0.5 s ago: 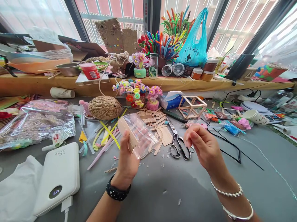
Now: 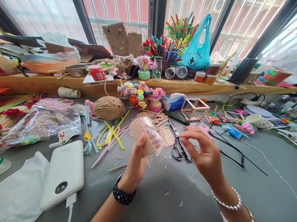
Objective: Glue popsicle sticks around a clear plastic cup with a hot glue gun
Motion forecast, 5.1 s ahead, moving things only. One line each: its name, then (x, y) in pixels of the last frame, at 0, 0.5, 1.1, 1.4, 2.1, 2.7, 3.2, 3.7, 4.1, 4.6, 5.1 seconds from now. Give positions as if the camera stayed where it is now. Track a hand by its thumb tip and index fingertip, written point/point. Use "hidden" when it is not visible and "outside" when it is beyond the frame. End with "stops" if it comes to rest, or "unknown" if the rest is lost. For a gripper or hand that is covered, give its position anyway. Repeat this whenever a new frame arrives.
clear plastic cup with popsicle sticks: (147, 137) (151, 143) (156, 149) (158, 156) (156, 150) (161, 156) (162, 158) (163, 160) (163, 158) (162, 158) (160, 146)
left hand: (144, 134)/(150, 131) (149, 138)/(155, 131) (150, 140)/(162, 135) (153, 146)/(168, 140) (163, 147)/(163, 138) (169, 154)/(168, 146) (170, 159)/(168, 146) (171, 160)/(169, 147) (171, 160)/(169, 147) (168, 156)/(168, 143) (174, 164)/(170, 142)
right hand: (185, 141)/(182, 140) (186, 158)/(184, 160) (183, 170)/(171, 165) (176, 183)/(168, 180) (166, 179)/(185, 130) (167, 185)/(185, 127) (167, 185)/(186, 129) unknown

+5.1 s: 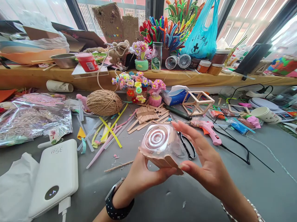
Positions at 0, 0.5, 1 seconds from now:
left hand: (177, 167)/(172, 140) (179, 177)/(179, 146) (180, 175)/(175, 143)
right hand: (180, 164)/(181, 125) (178, 175)/(176, 133) (178, 174)/(175, 132)

